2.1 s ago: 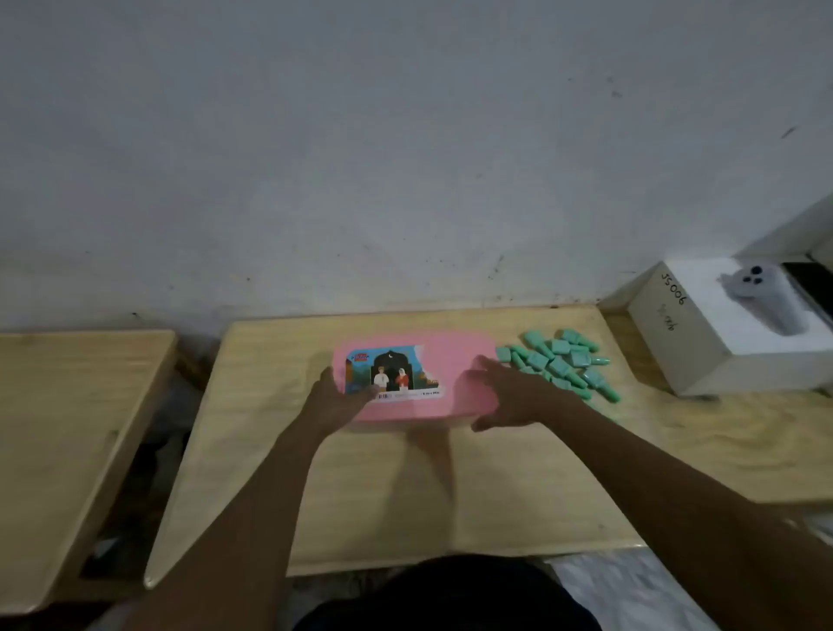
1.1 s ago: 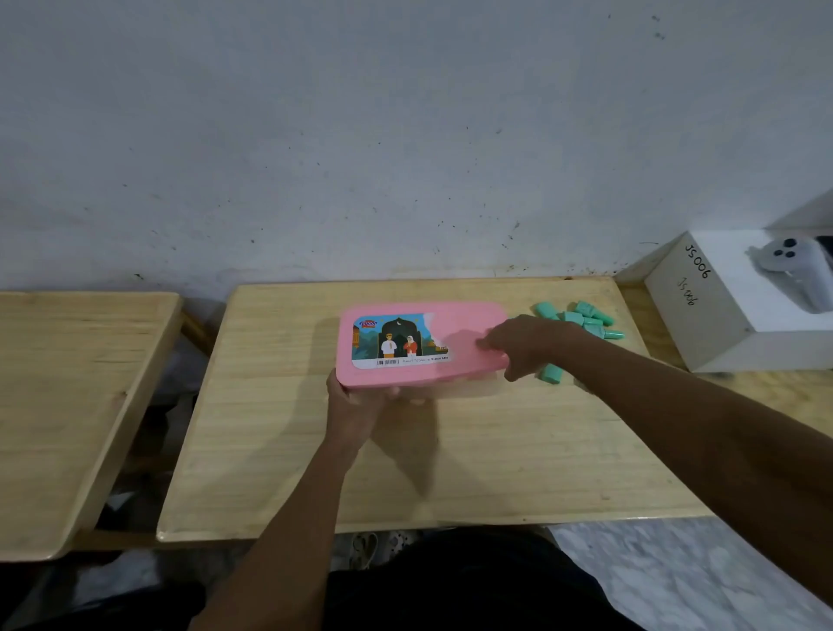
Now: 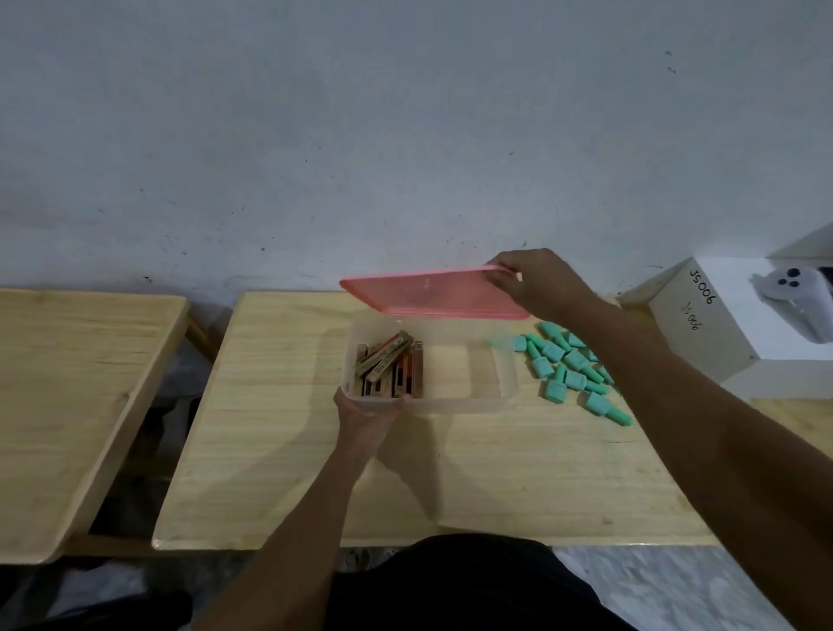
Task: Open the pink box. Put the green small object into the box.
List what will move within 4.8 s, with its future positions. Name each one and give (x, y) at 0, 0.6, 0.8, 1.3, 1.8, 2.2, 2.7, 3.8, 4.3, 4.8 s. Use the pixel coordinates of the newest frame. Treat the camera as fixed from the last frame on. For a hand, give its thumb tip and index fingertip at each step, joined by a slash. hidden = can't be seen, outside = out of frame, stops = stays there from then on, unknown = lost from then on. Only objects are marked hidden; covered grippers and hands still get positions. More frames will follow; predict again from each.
pink lid with picture label: (436, 293) (343, 322) (293, 362) (298, 411) stops
small green bottle: (604, 407) (604, 407) (604, 407) (604, 407) (604, 407) (604, 407) (618, 400) (511, 323) (503, 333) (503, 334)
small green bottle: (557, 386) (557, 386) (557, 386) (557, 386) (557, 386) (557, 386) (565, 370) (460, 324) (468, 334) (473, 336)
left hand: (411, 392)/(350, 380) (303, 338)/(312, 328) (240, 359)/(244, 355) (327, 373)/(316, 377) (349, 370)/(350, 372) (526, 342)/(531, 339) (569, 378)/(553, 371) (465, 319)/(456, 317) (475, 336)/(469, 332) (475, 339)/(477, 337)
right hand: (490, 271)/(486, 270) (326, 419)/(312, 372) (376, 387)/(372, 364) (460, 375)/(461, 355) (516, 379)/(517, 367) (623, 421)/(618, 414) (614, 420)/(614, 412) (513, 318)/(517, 327) (494, 343)/(504, 345) (495, 334)/(499, 330)

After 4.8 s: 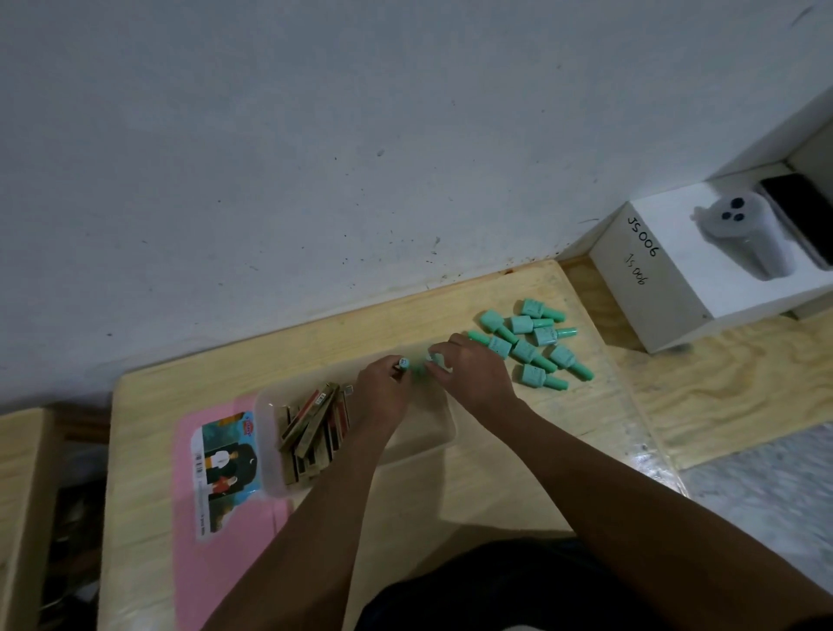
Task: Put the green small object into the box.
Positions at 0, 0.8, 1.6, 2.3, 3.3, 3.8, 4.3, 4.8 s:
small green bottle: (540, 379) (540, 379) (542, 377) (511, 349) (433, 374) (430, 371) hidden hidden
small green bottle: (485, 363) (485, 363) (476, 350) (439, 356) (411, 379) (411, 378) hidden hidden
left hand: (407, 369)/(410, 363) (447, 358)/(442, 342) (490, 359)/(472, 364) (443, 348)/(434, 336) (412, 388)/(415, 376) (413, 387)/(414, 374) (441, 371)/(428, 360) (476, 342)/(477, 322)
right hand: (428, 359)/(433, 349) (539, 364)/(539, 357) (559, 374)/(560, 367) (514, 337)/(512, 323) (444, 382)/(441, 374) (442, 383)/(441, 375) (538, 368)/(536, 354) (540, 364)/(545, 363)

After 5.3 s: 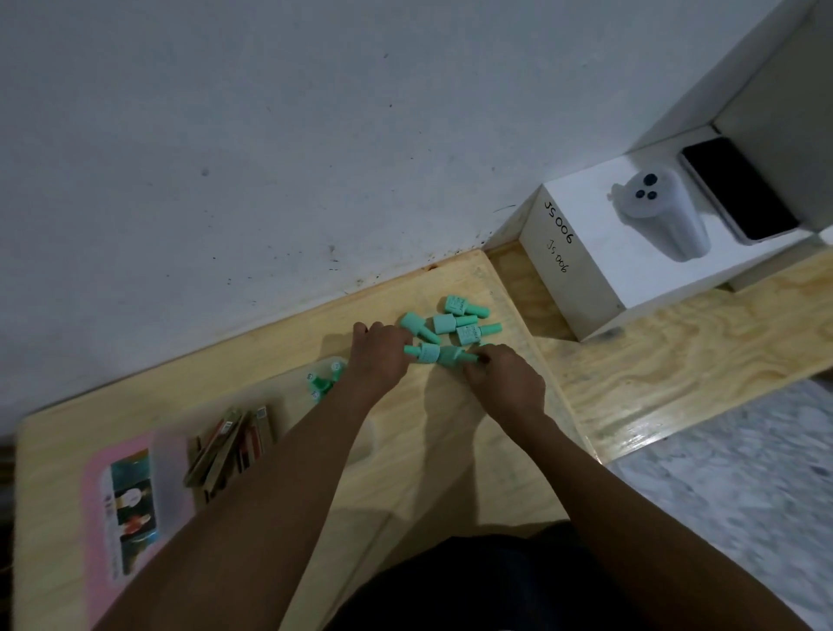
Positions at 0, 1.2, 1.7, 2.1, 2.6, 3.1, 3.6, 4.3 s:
small green bottle: (457, 356) (342, 410) stops
small green bottle: (423, 353) (294, 418) (323, 415) (326, 412) (325, 411) (325, 412) (324, 413) (317, 418)
left hand: (408, 350)/(410, 340) (286, 414)/(288, 399) (325, 421)/(326, 403) (330, 419)/(327, 399) (326, 415)/(325, 402) (326, 416)/(324, 400) (328, 417)/(325, 401) (326, 415)/(315, 402)
right hand: (465, 357)/(473, 353) (343, 407)/(339, 391) (354, 416)/(347, 391) (337, 386)/(347, 371) (339, 387)/(350, 371) (339, 391)/(346, 381) (334, 397)/(334, 383) (374, 391)/(371, 372)

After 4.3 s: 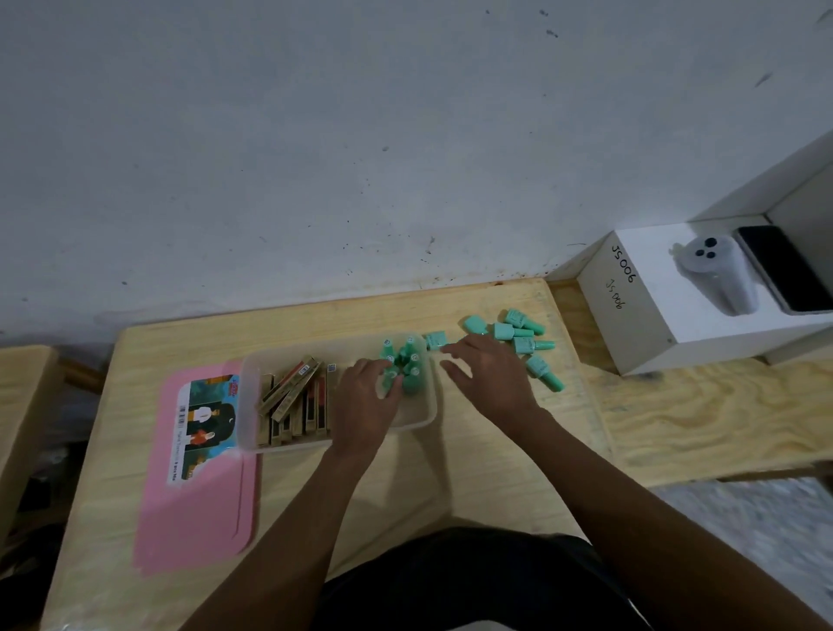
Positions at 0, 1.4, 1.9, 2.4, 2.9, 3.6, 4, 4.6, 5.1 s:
small green bottle: (543, 371) (516, 337) (429, 372) (412, 386) stops
small green bottle: (433, 341) (460, 328) (389, 352) (387, 399) (391, 389) (393, 384) hidden hidden hidden
small green bottle: (530, 345) (530, 345) (530, 345) (530, 345) (530, 345) (530, 345) (530, 345) (530, 338) (513, 334)
small green bottle: (476, 325) (476, 325) (476, 325) (476, 325) (476, 325) (476, 325) (476, 325) (482, 343) (464, 303)
left hand: (399, 375)/(390, 363) (459, 317)/(458, 316) (384, 340)/(388, 343) (388, 397)/(385, 388) (395, 393)/(397, 379) (407, 383)/(397, 372) (491, 341)/(489, 317) (479, 343)/(479, 325) (472, 305)/(464, 301)
right hand: (446, 363)/(444, 348) (531, 325)/(526, 319) (437, 364)/(434, 348) (423, 394)/(421, 380) (420, 390)/(420, 375) (443, 375)/(447, 360) (546, 361)/(545, 345) (533, 347)/(532, 337) (520, 337)/(515, 329)

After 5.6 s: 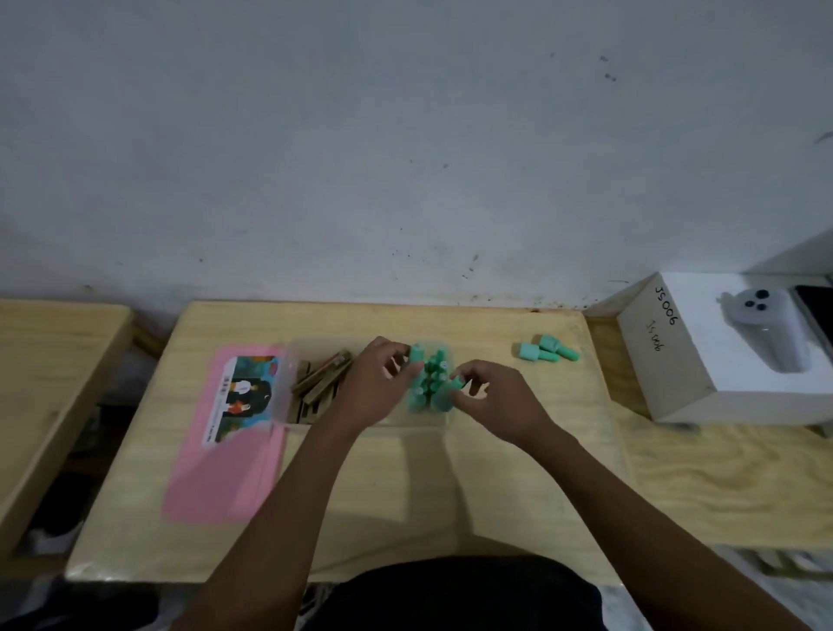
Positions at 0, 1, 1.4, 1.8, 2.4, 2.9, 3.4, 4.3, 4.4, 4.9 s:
small green bottle: (415, 360) (417, 405) stops
small green bottle: (556, 346) (556, 346) (556, 346) (556, 346) (556, 346) (555, 345) (571, 352) (440, 410) stops
small green bottle: (535, 353) (535, 353) (535, 353) (535, 353) (535, 353) (547, 356) (534, 337) (403, 379) (406, 393) (413, 411)
left hand: (421, 360)/(418, 361) (416, 411)/(422, 402) (415, 414)/(424, 402) (422, 414)/(417, 398) (538, 371)/(533, 353) (545, 360)/(543, 339) (538, 331)/(533, 333) (407, 385)/(408, 385) (410, 400)/(409, 398) (415, 421)/(409, 435)
right hand: (451, 394)/(451, 380) (447, 399)/(450, 395) (444, 400)/(443, 391) (470, 399)/(470, 387) (584, 385)/(580, 378) (576, 356)/(572, 350) (587, 347)/(582, 345) (445, 407)/(436, 393) (445, 410)/(434, 396) (447, 402)/(438, 399)

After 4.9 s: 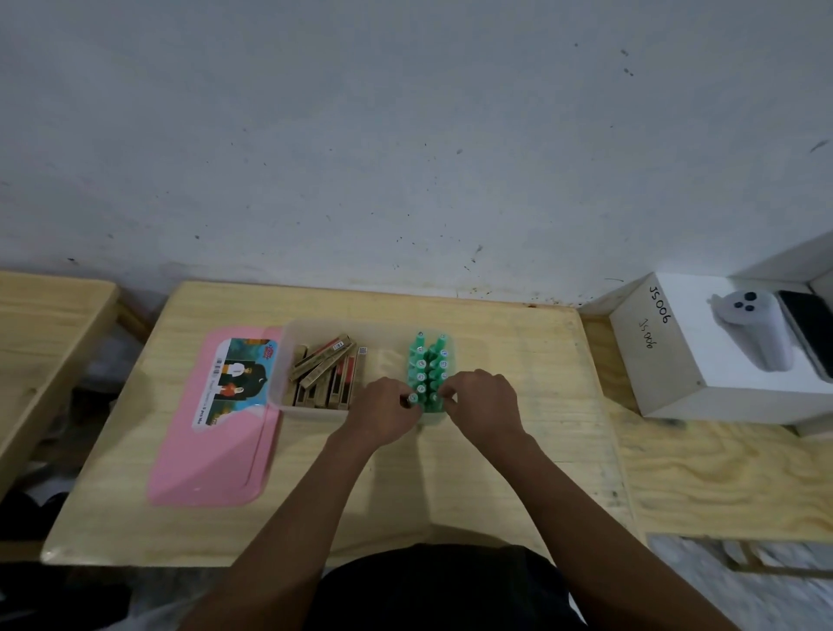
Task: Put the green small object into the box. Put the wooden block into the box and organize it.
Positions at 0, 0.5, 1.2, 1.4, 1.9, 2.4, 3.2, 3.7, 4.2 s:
long brown wooden block: (319, 358) (319, 358) (319, 358) (319, 358) (319, 358) (319, 358) (303, 361) (334, 380) (321, 386)
long brown wooden block: (327, 364) (327, 364) (327, 364) (327, 364) (327, 364) (327, 364) (327, 364) (327, 364) (303, 366)
left hand: (416, 407)/(410, 421) (422, 405)/(416, 415) (426, 405)/(417, 400) (423, 395)/(418, 398) (422, 373)/(420, 383) (297, 351)/(277, 350) (279, 359)/(281, 361) stops
right hand: (448, 390)/(438, 387) (445, 390)/(437, 392) (443, 392)/(439, 399) (445, 388)/(440, 388) (447, 373)/(445, 369) (413, 368)/(408, 363) (334, 347)/(322, 343) (355, 375)/(341, 369) (309, 350)/(309, 356)

